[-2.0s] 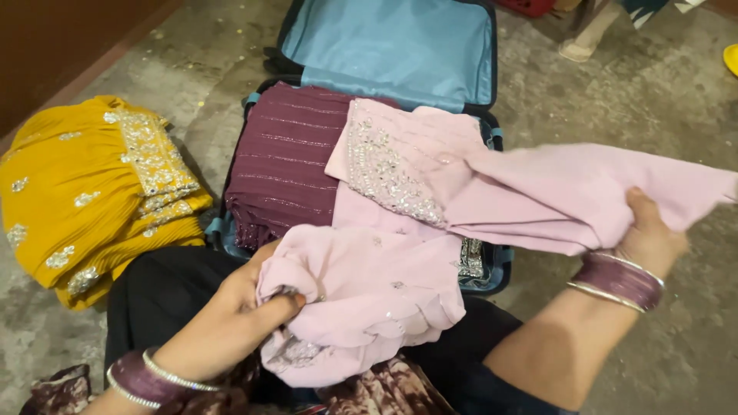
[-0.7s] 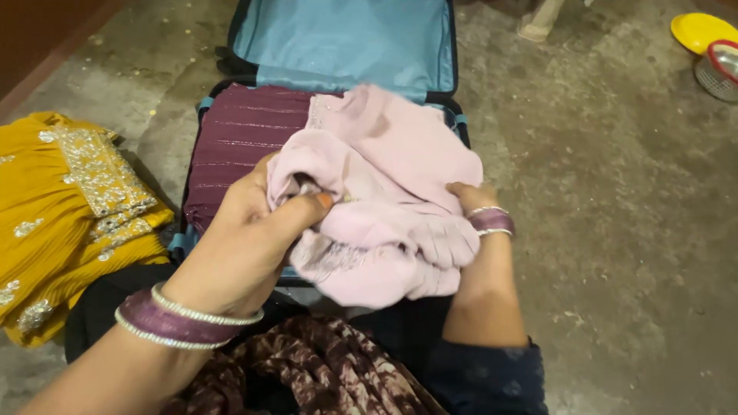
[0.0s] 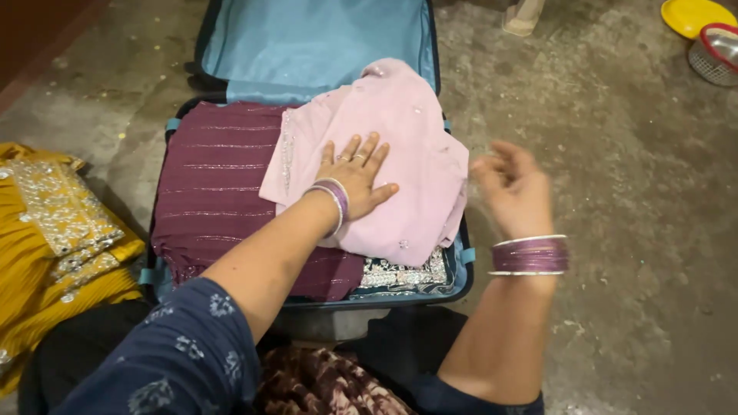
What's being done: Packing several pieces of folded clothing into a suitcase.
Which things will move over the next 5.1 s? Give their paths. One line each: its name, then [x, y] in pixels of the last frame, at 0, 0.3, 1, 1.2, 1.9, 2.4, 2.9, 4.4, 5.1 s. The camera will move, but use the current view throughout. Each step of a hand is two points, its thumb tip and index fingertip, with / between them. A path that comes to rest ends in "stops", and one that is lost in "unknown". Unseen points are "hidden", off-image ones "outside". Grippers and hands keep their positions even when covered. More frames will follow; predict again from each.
light pink embellished garment: [375, 161] [376, 165] [278, 197] [251, 219] [165, 259] [164, 276] outside outside outside
maroon pinstriped garment: [225, 184] [225, 184] [225, 184] [225, 184] [225, 184] [225, 184] [225, 184] [267, 179] [255, 173]
left hand: [398, 186]/[386, 147] [359, 160]/[356, 135] [173, 182]/[269, 180] [205, 204]/[247, 184] [195, 168]/[226, 156] outside outside [196, 185]/[143, 163] [175, 157]/[166, 154]
right hand: [481, 165]/[496, 144] [342, 257]/[349, 182] [270, 233]/[284, 208] [201, 276]/[208, 231] [195, 273]/[216, 168] [297, 241]/[288, 231] [51, 197]/[80, 189] [355, 179]/[365, 175] [316, 176]/[344, 152]

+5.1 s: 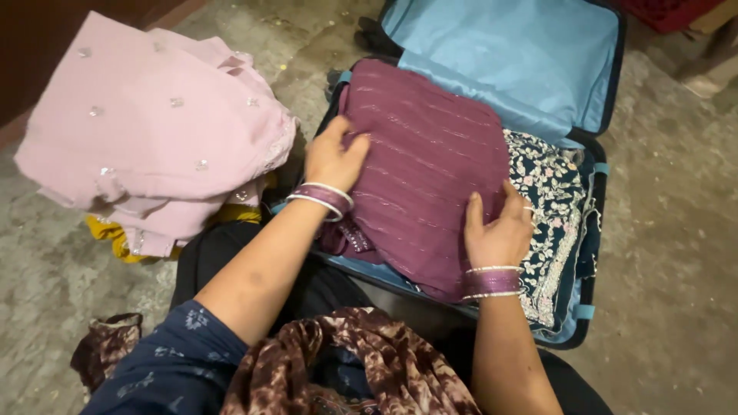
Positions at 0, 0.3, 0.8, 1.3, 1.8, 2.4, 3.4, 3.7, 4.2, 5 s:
maroon pinstriped garment: [417, 173] [483, 149] [546, 204] [520, 225] [543, 238] [543, 238] [543, 238] [543, 238] [543, 238] [522, 229]
maroon sequined top: hidden [396, 178] [396, 178] [396, 178] [396, 178] [396, 161] [368, 152] [189, 80] [160, 102] [159, 115]
maroon scarf with silver lace trim: hidden hidden hidden hidden hidden [397, 246] [397, 246] [397, 246] [397, 246] [384, 195]
left hand: [368, 138]/[356, 132] [501, 243]/[508, 183] [407, 218]/[407, 195] [379, 252]/[366, 188] [378, 252]/[369, 190] [384, 207]/[374, 176] [337, 121]/[331, 99] [152, 82]/[168, 69] [149, 141]/[53, 155] [360, 238]/[364, 206]
right hand: [476, 197]/[508, 185] [517, 200]/[521, 170] [625, 221]/[639, 222] [629, 268]/[663, 275] [454, 238]/[484, 196] [431, 225]/[438, 217] [440, 218]/[491, 181] [453, 213]/[501, 183] [516, 204]/[536, 189] [549, 235]/[551, 210]

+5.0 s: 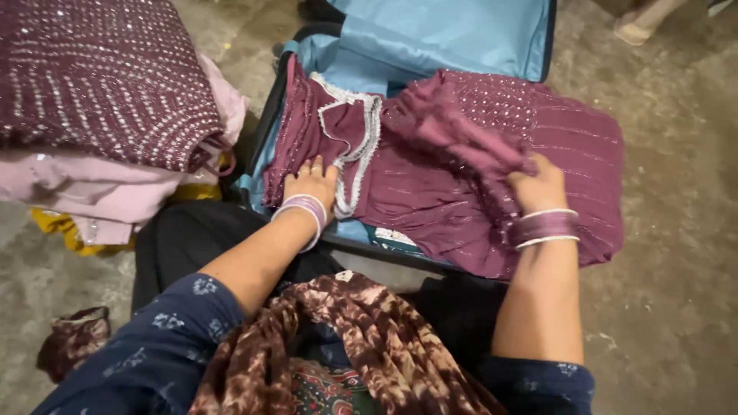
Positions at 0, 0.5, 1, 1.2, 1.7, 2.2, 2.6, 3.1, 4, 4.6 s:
maroon pinstriped garment: [484, 173] [479, 169] [486, 169] [479, 164] [477, 171] [477, 171] [477, 171] [419, 186] [426, 185] [397, 175]
maroon scarf with silver lace trim: [344, 144] [336, 137] [335, 130] [305, 110] [281, 90] [423, 61] [469, 137] [500, 139] [493, 155] [478, 146]
left hand: [330, 202]/[330, 169] [314, 167]/[293, 143] [316, 174]/[317, 153] [288, 133]/[282, 139] [249, 84]/[270, 76] [409, 31]/[413, 17] [447, 252]/[458, 176] [320, 172]/[285, 154] [302, 164]/[292, 167] [241, 102]/[232, 88]
right hand: [510, 178]/[510, 154] [496, 181]/[497, 153] [430, 214]/[442, 170] [429, 211]/[442, 168] [430, 212]/[445, 170] [437, 215]/[449, 176] [532, 148]/[551, 151] [535, 167]/[568, 142] [506, 191]/[549, 181] [473, 155]/[524, 128]

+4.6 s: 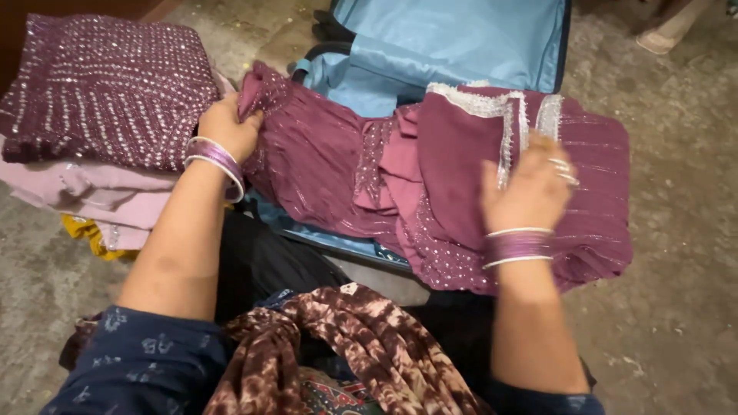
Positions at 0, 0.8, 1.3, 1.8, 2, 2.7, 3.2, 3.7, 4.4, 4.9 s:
maroon pinstriped garment: [409, 184] [404, 173] [426, 172] [496, 176] [543, 164] [537, 195] [506, 243] [529, 189] [486, 186] [512, 186]
maroon scarf with silver lace trim: [490, 156] [503, 138] [503, 138] [675, 104] [690, 103] [458, 157] [458, 157] [445, 128] [279, 89] [414, 168]
left hand: [259, 115]/[251, 102] [239, 96]/[239, 77] [269, 62]/[269, 35] [354, 68]/[363, 33] [512, 193]/[496, 141] [358, 141]/[370, 153] [391, 159]/[378, 138] [435, 157]/[439, 153] [256, 53]/[275, 47] [428, 163]/[435, 133]
right hand: [486, 164]/[538, 137] [435, 186]/[429, 158] [480, 151]/[484, 179] [634, 162]/[593, 192] [639, 170]/[609, 185] [393, 194]/[408, 178] [525, 155]/[555, 149] [450, 173]/[451, 139] [619, 197]/[639, 219] [580, 184]/[622, 180]

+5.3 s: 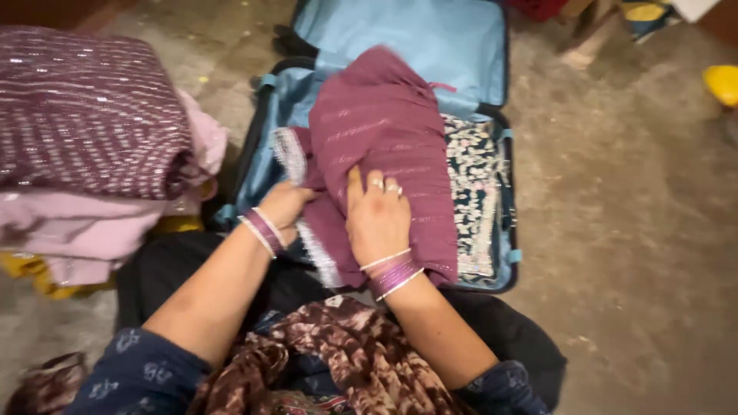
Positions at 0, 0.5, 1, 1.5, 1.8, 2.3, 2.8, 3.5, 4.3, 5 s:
maroon pinstriped garment: [386, 156] [389, 173] [360, 245] [381, 252] [379, 255] [331, 261] [338, 254] [349, 235] stops
maroon sequined top: [90, 113] [90, 113] [90, 113] [90, 113] [90, 113] [90, 113] [90, 113] [90, 113] [90, 113] [78, 91]
maroon scarf with silver lace trim: [314, 213] [273, 127] [366, 164] [355, 160] [350, 158] [364, 115] [358, 153] [300, 89] [246, 82] [246, 82]
left hand: [321, 194]/[333, 175] [277, 106]/[291, 75] [337, 157]/[339, 144] [342, 184]/[300, 188] [332, 186]/[320, 173] [324, 123]/[302, 71] [321, 170]/[279, 155] [336, 213]/[309, 131] [359, 212]/[332, 146] [354, 185]/[339, 145]
right hand: [354, 213]/[356, 165] [329, 235]/[342, 188] [341, 265]/[353, 254] [434, 186]/[428, 196] [447, 157]/[417, 178] [408, 176]/[375, 175] [380, 177]/[363, 174] [348, 91]/[340, 29] [278, 110]/[296, 79] [155, 46]/[153, 20]

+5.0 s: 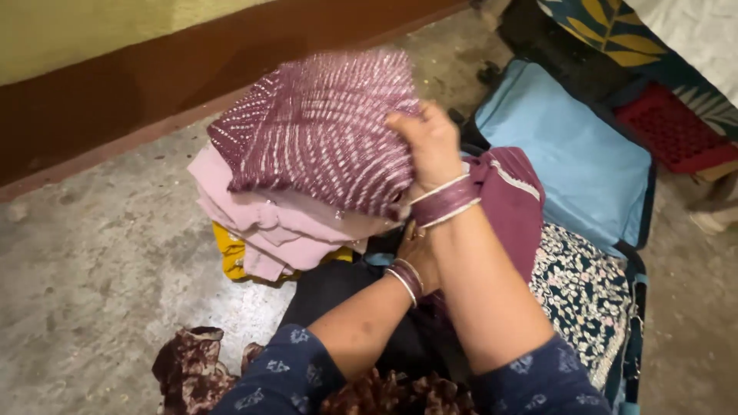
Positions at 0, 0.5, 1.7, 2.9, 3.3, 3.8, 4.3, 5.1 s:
maroon sequined top: [323, 133] [407, 207] [492, 240] [523, 275] [522, 280] [511, 280] [529, 283] [514, 271]
left hand: [460, 263]/[458, 223] [445, 259]/[448, 236] [335, 197]/[397, 195] [439, 271]/[425, 245] [478, 339]/[486, 312] [416, 272]/[405, 239] [418, 269]/[438, 241] [432, 252]/[441, 242]
right hand: [391, 119]/[393, 98] [497, 264]/[498, 253] [592, 294]/[577, 290] [570, 305]/[590, 297] [483, 289]/[483, 274] [553, 314]/[558, 276] [582, 269]/[572, 248] [537, 224]/[536, 206]

